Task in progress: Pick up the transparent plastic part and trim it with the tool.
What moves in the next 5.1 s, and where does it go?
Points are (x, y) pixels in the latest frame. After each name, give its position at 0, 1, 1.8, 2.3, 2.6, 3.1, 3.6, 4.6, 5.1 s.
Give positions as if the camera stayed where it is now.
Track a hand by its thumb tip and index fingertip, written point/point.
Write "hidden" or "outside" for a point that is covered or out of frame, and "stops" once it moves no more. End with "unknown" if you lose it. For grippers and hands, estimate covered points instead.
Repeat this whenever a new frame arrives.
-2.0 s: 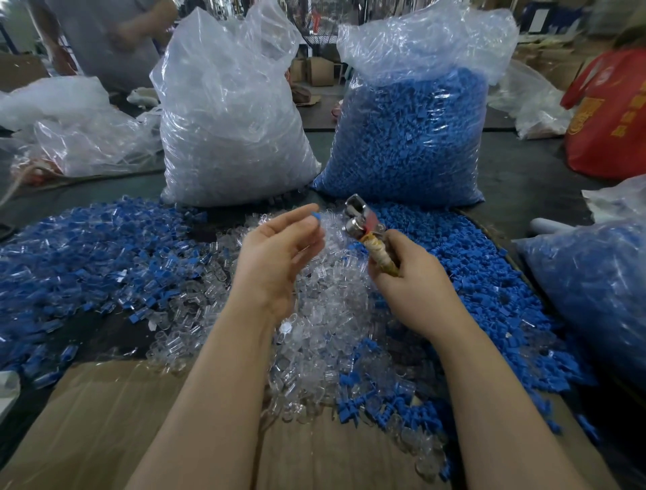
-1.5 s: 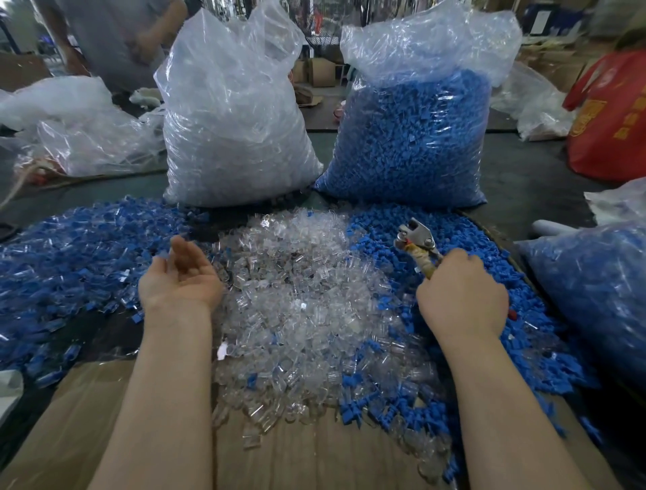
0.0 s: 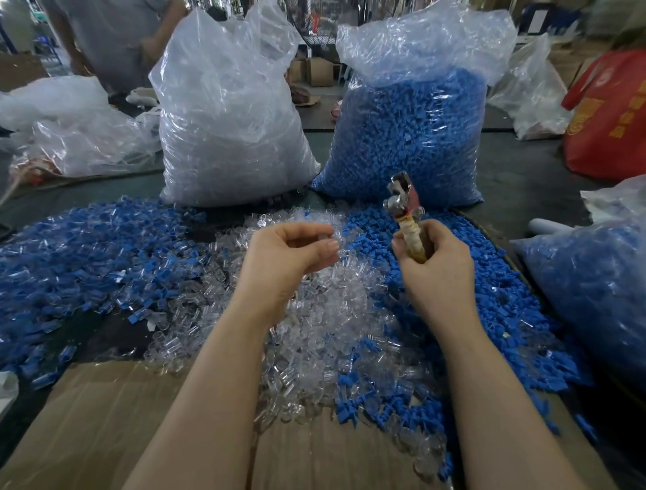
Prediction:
metal pliers with taped handle: (408, 219) (394, 209) (386, 214) (383, 223) (369, 238) (366, 246) (364, 247) (413, 264) (410, 249)
small transparent plastic part: (337, 238) (347, 223) (356, 226) (341, 219) (333, 214) (337, 220) (333, 220) hidden hidden
left hand: (335, 247)/(332, 232) (346, 228)/(352, 220) (356, 240)/(353, 223) (345, 228)/(340, 208) (336, 223)/(333, 198) (334, 229)/(329, 197) (339, 230)/(338, 202) (210, 212)/(224, 215) (333, 282)/(328, 276)
right hand: (394, 237)/(401, 243) (370, 225)/(373, 238) (367, 231)/(368, 241) (367, 244)/(371, 251) (359, 266)/(364, 265) (364, 276)/(365, 269) (376, 279)/(371, 269) (419, 287)/(437, 276) (422, 272)/(432, 271)

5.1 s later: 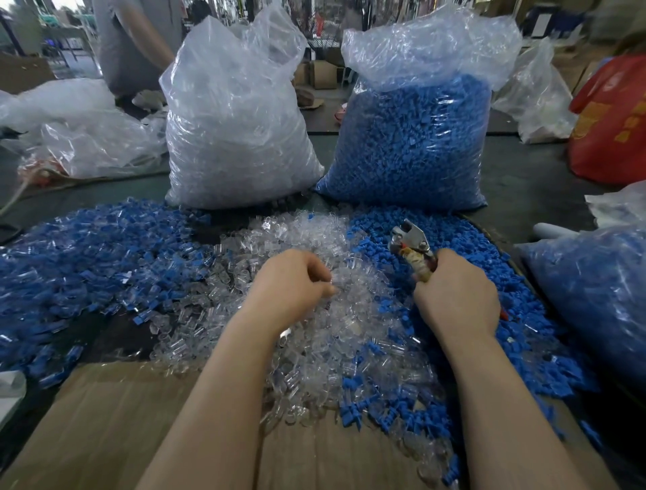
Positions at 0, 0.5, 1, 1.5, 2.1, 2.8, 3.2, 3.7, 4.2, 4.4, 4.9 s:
metal pliers with taped handle: (414, 253) (411, 230) (403, 221) (389, 225) (385, 226) (381, 228) (387, 235) (384, 230) (386, 228) (390, 234) (374, 250)
small transparent plastic part: hidden hidden (350, 236) (356, 241) (362, 243) (359, 241) (342, 221) (360, 238) (357, 235) (341, 220) (341, 221)
left hand: (337, 284)/(332, 279) (321, 248)/(326, 253) (345, 246)/(346, 229) (358, 248)/(362, 228) (360, 250)/(364, 227) (357, 247)/(367, 232) (348, 233)/(342, 211) (361, 246)/(360, 233) (358, 241)/(357, 228) (347, 230)/(336, 211) (344, 234)/(338, 207)
right hand: (426, 275)/(437, 275) (400, 248)/(411, 245) (378, 240)/(388, 245) (367, 243)/(379, 251) (368, 250)/(374, 256) (364, 250)/(366, 251) (375, 258)/(376, 260) (363, 247)/(370, 251) (367, 247)/(370, 250) (373, 258)/(377, 258) (362, 274)/(365, 273)

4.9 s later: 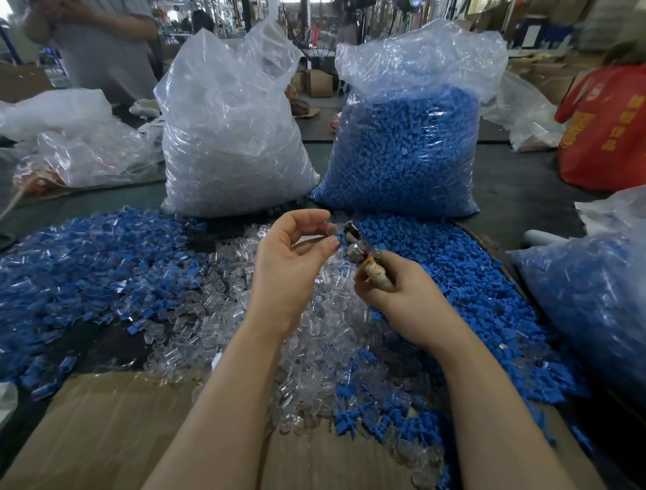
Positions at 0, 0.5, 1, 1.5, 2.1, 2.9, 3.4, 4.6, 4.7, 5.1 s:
metal pliers with taped handle: (367, 259) (367, 260) (387, 255) (412, 268) (403, 271) (399, 247) (390, 261) (439, 270) (426, 268) (408, 246)
small transparent plastic part: (334, 230) (337, 233) (197, 237) hidden hidden hidden hidden hidden hidden hidden
left hand: (337, 243)/(331, 217) (336, 243)/(337, 218) (192, 234)/(200, 230) (172, 240)/(194, 236) (336, 296)/(345, 278) (341, 282)/(342, 254) (325, 272)/(334, 248) (331, 263)/(328, 253) (330, 262)/(327, 252) (334, 262)/(334, 253)
right hand: (356, 282)/(358, 281) (371, 289)/(365, 287) (390, 273)/(396, 273) (419, 291)/(433, 284) (411, 291)/(421, 291) (384, 269)/(400, 264) (392, 280)/(402, 291) (445, 299)/(463, 291) (434, 297)/(444, 291) (391, 267)/(406, 259)

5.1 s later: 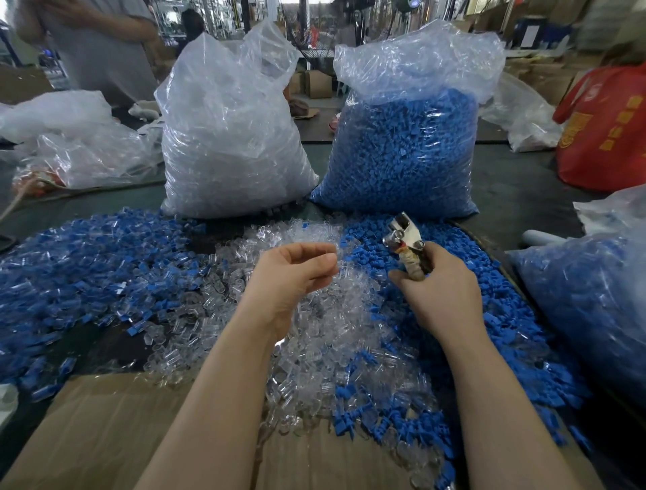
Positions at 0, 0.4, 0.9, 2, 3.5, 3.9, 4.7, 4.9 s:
metal pliers with taped handle: (407, 247) (402, 245) (386, 236) (381, 232) (366, 261) (363, 264) (377, 257) (423, 258)
small transparent plastic part: (337, 254) (338, 257) (349, 254) (346, 249) (336, 243) (336, 244) (273, 227) (184, 246)
left hand: (333, 263)/(333, 253) (337, 267)/(335, 254) (346, 263)/(345, 249) (345, 263)/(344, 246) (337, 253)/(332, 234) (334, 256)/(330, 233) (275, 236)/(278, 231) (180, 241)/(187, 241)
right hand: (390, 268)/(405, 260) (386, 268)/(389, 255) (357, 259)/(362, 255) (355, 250)/(359, 249) (356, 280)/(362, 280) (365, 284)/(361, 279) (384, 280)/(391, 280) (426, 281)/(435, 279)

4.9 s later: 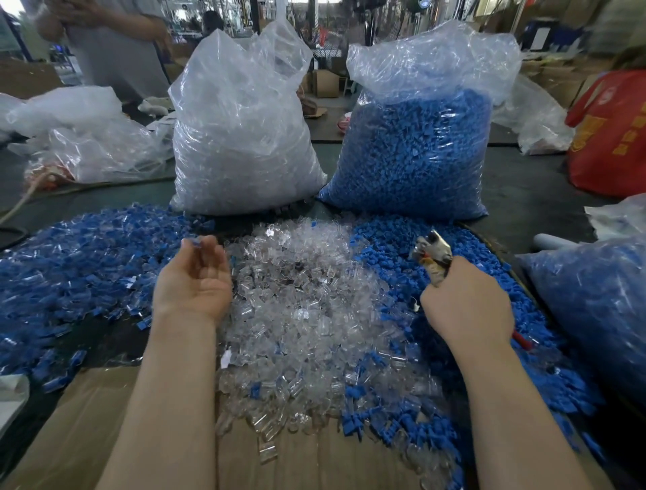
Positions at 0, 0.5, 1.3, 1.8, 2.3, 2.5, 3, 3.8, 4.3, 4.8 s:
metal pliers with taped handle: (434, 259) (443, 276) (430, 274) (421, 269) (448, 260) (470, 276) (429, 273) (400, 242) (391, 247) (382, 247)
small transparent plastic part: hidden hidden hidden (336, 266) (333, 260) (334, 262) (336, 258) (351, 256) (356, 260) (356, 260)
left hand: (191, 237)/(198, 237) (228, 232)/(237, 231) (335, 285)/(336, 282) (352, 277)/(346, 261) (343, 275)/(338, 253) (344, 275)/(340, 255) (346, 273)/(342, 248) (358, 273)/(357, 247) (359, 270)/(360, 255) (359, 275)/(362, 253)
right hand: (437, 283)/(446, 281) (444, 301)/(460, 297) (437, 299)/(447, 298) (422, 287)/(436, 286) (451, 285)/(466, 279) (470, 305)/(494, 298) (435, 296)/(444, 294) (380, 261)/(373, 251) (367, 265)/(377, 262) (367, 263)/(367, 263)

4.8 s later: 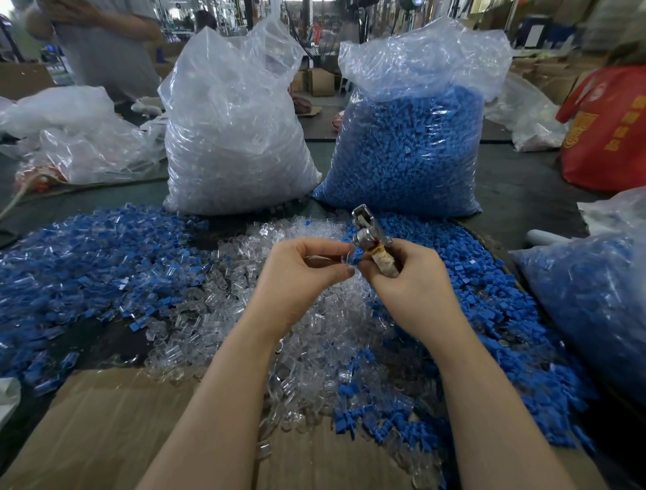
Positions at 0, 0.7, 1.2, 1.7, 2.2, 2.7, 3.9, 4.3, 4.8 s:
metal pliers with taped handle: (374, 245) (385, 238) (377, 241) (385, 249) (372, 264) (369, 266) (366, 270) (346, 261) (452, 261)
small transparent plastic part: (349, 258) (347, 248) (353, 253) (339, 245) (343, 248) (342, 249) hidden hidden hidden
left hand: (352, 272)/(355, 251) (349, 259)/(349, 241) (352, 264)/(353, 249) (346, 258)/(337, 239) (345, 261)/(339, 237) (344, 260)/(341, 233) (350, 243)/(350, 259) (342, 242)/(340, 254) (297, 277)/(285, 257)
right hand: (360, 261)/(360, 261) (362, 253)/(364, 255) (357, 255)/(360, 254) (370, 261)/(376, 270) (361, 281)/(370, 280) (375, 284)/(368, 277) (368, 281)/(375, 279) (373, 289)/(370, 253) (460, 297)/(489, 293)

